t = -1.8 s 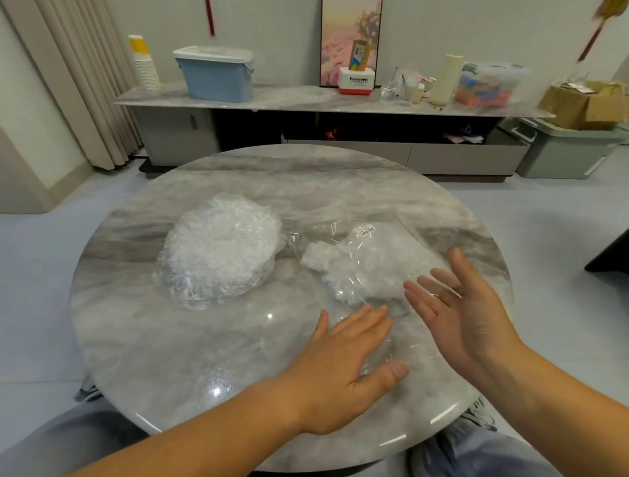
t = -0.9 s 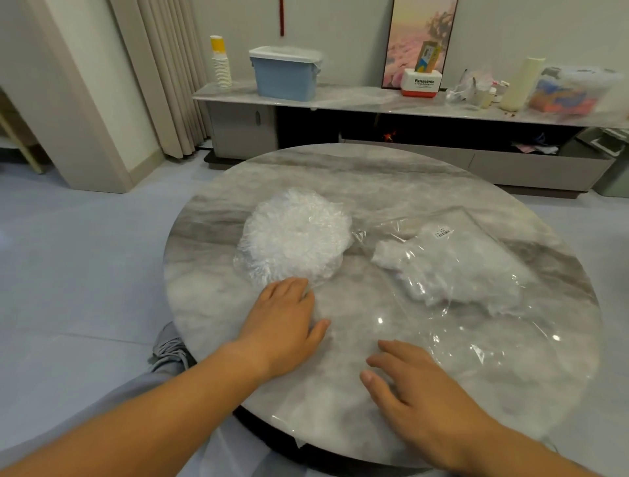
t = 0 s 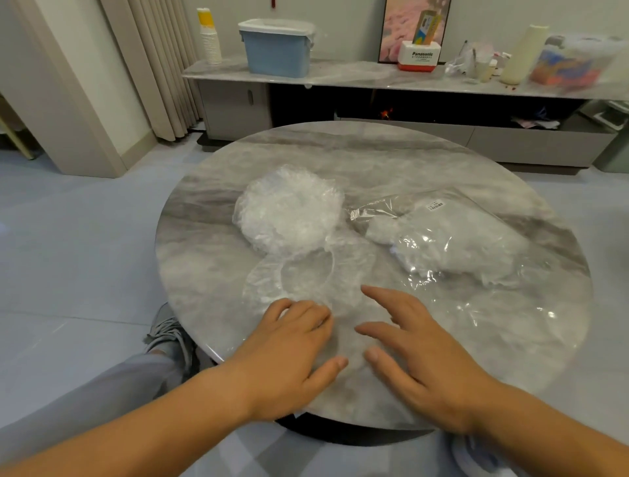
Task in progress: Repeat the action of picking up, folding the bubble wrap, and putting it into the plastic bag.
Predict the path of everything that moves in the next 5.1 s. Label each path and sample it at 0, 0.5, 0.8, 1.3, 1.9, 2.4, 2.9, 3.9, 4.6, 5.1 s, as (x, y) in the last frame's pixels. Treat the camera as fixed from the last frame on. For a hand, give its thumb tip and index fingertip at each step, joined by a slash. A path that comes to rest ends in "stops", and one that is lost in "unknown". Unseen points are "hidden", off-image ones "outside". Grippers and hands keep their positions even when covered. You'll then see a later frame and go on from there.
clear crinkled plastic wrap: (309, 281) (342, 317) (341, 316) (342, 304) (337, 302) (337, 315) (332, 310) (328, 334) (320, 337) (312, 336)
left hand: (346, 353)/(337, 324) (328, 385)/(322, 347) (330, 404)/(332, 353) (317, 329)/(313, 330) (325, 300)/(301, 299) (330, 305)/(294, 290) (333, 311)/(306, 271) (322, 317)/(298, 302) (309, 325)/(276, 322) (305, 322)/(268, 326)
right hand: (366, 347)/(352, 333) (384, 376)/(365, 361) (366, 401)/(346, 384) (373, 349)/(352, 329) (355, 341)/(341, 321) (358, 351)/(347, 341) (344, 284)/(341, 303) (351, 386)/(337, 338) (345, 373)/(335, 340) (321, 380)/(311, 357)

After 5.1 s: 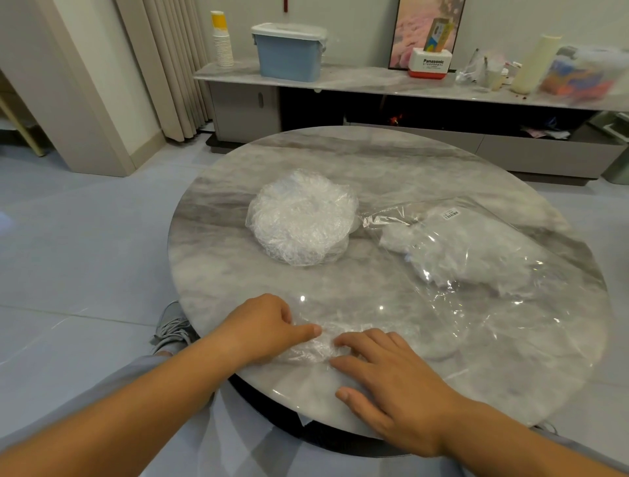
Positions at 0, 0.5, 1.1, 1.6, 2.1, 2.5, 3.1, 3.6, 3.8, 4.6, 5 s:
clear crinkled plastic wrap: (328, 343) (337, 335) (373, 331) (372, 341) (371, 304) (389, 321) (391, 325) (387, 331) (394, 296) (550, 319) (528, 272)
left hand: (320, 328)/(283, 331) (340, 313)/(326, 322) (360, 322)/(362, 309) (383, 327)/(364, 302) (373, 300)/(366, 297) (394, 316)/(399, 296) (386, 317)/(403, 307) (385, 324)/(389, 308) (395, 290)/(400, 264) (538, 359)/(517, 315) (528, 358)/(511, 291)
right hand: (338, 389)/(326, 364) (345, 394)/(334, 361) (380, 387)/(370, 360) (387, 400)/(373, 370) (410, 339)/(387, 318) (434, 291)/(400, 299) (443, 320)/(407, 295) (412, 361)/(383, 333) (455, 295)/(419, 295) outside/(557, 320) (596, 259)/(508, 269)

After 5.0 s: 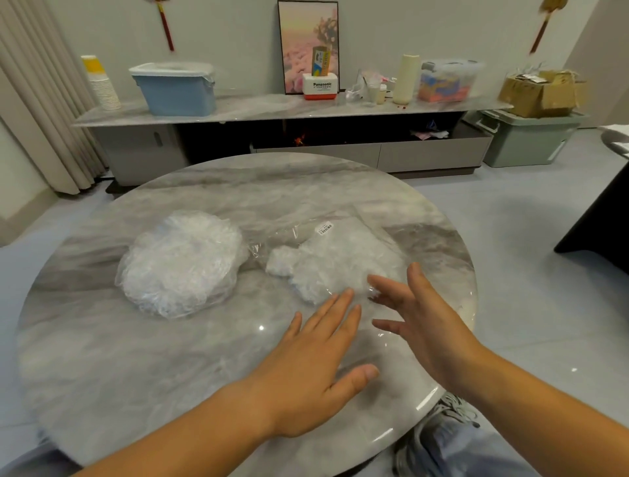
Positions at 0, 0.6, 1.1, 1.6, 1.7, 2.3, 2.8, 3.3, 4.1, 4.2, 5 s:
clear crinkled plastic wrap: hidden hidden hidden hidden hidden hidden (167, 276) (197, 343) (220, 363) stops
transparent plastic bag: (346, 274) (329, 271) (329, 270) (331, 275) (334, 265) stops
left hand: (375, 369)/(364, 301) (362, 384)/(354, 309) (359, 386)/(356, 316) (344, 390)/(356, 332) (313, 375)/(320, 323) (194, 326)/(191, 299) (195, 316)/(187, 283) (219, 450)/(228, 404) (209, 407)/(201, 402) (208, 404)/(201, 400) (209, 353)/(153, 396)
right hand: (410, 260)/(364, 279) (384, 234)/(349, 253) (395, 237)/(351, 260) (398, 262)/(379, 289) (400, 276)/(388, 305) (218, 371)/(229, 379) (251, 347)/(260, 341) (255, 417)/(253, 399) (259, 406)/(246, 391) (258, 395)/(243, 380) (253, 373)/(235, 349)

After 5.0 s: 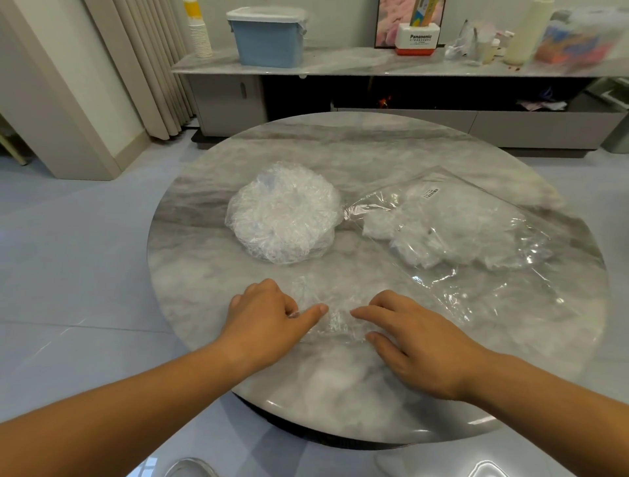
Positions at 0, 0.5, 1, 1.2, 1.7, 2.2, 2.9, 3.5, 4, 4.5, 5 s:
clear crinkled plastic wrap: (334, 314) (335, 317) (329, 310) (330, 310) (321, 324) (315, 333) (309, 332) (311, 335) (303, 339) (298, 338) (312, 335)
left hand: (325, 303)/(273, 331) (313, 330)/(301, 312) (334, 320)/(295, 261) (333, 318)/(286, 252) (328, 338)/(295, 264) (297, 310)/(278, 311) (301, 288)/(284, 287) (296, 315)/(263, 315) (294, 310)/(261, 317) (299, 312)/(270, 327) (320, 307)/(299, 314)
right hand: (366, 330)/(347, 304) (372, 343)/(358, 339) (350, 293)/(344, 296) (346, 278)/(335, 297) (345, 362)/(331, 343) (355, 389)/(342, 357) (358, 389)/(344, 356) (351, 387)/(336, 340) (327, 356)/(323, 333) (322, 387)/(308, 358) (329, 387)/(317, 365)

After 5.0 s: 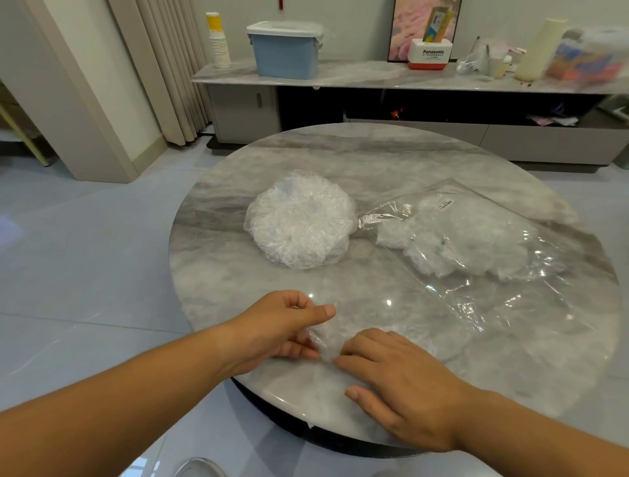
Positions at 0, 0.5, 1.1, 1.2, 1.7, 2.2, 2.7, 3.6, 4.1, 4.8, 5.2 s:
clear crinkled plastic wrap: (329, 337) (359, 329) (368, 346) (368, 347) (360, 302) (384, 333) (377, 342) (412, 281) (540, 294) (542, 266) hidden
left hand: (338, 311)/(317, 317) (343, 327)/(355, 323) (366, 339)/(350, 314) (366, 346)/(347, 323) (365, 312)/(368, 302) (382, 353)/(397, 335) (374, 339)/(390, 346) (410, 287)/(425, 268) (546, 290)/(528, 256) (558, 342)/(534, 274) (561, 352)/(538, 283)
right hand: (347, 388)/(333, 368) (383, 397)/(365, 366) (397, 406)/(377, 373) (401, 405)/(377, 368) (409, 321)/(394, 316) (448, 275)/(405, 301) (411, 341)/(386, 312) (472, 319)/(448, 288) outside/(565, 288) outside/(550, 272) (613, 222)/(507, 240)

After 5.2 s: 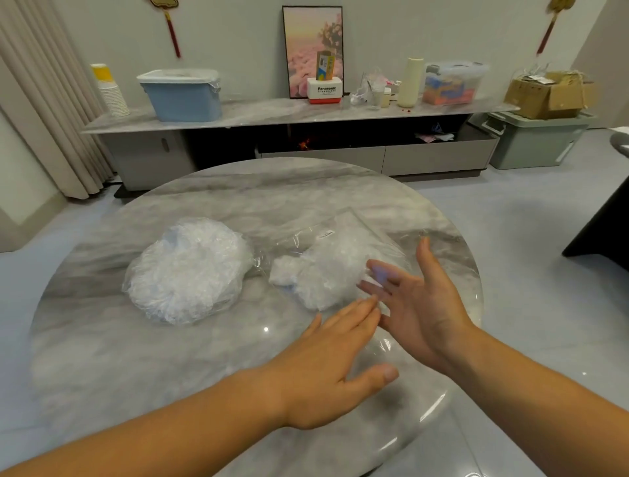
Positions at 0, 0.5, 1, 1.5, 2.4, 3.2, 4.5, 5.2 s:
clear crinkled plastic wrap: hidden hidden hidden hidden (173, 282) (202, 360) (221, 366) (229, 360)
left hand: (394, 367)/(383, 301) (375, 392)/(370, 324) (369, 394)/(364, 325) (345, 360)/(353, 311) (200, 329)/(201, 314) (213, 451)/(231, 404) (212, 384)/(194, 383) (224, 371)/(193, 325)
right hand: (421, 238)/(363, 261) (425, 230)/(382, 256) (431, 238)/(383, 260) (399, 267)/(387, 288) (260, 376)/(291, 378) (280, 450)/(250, 435) (265, 384)/(254, 383) (248, 337)/(245, 339)

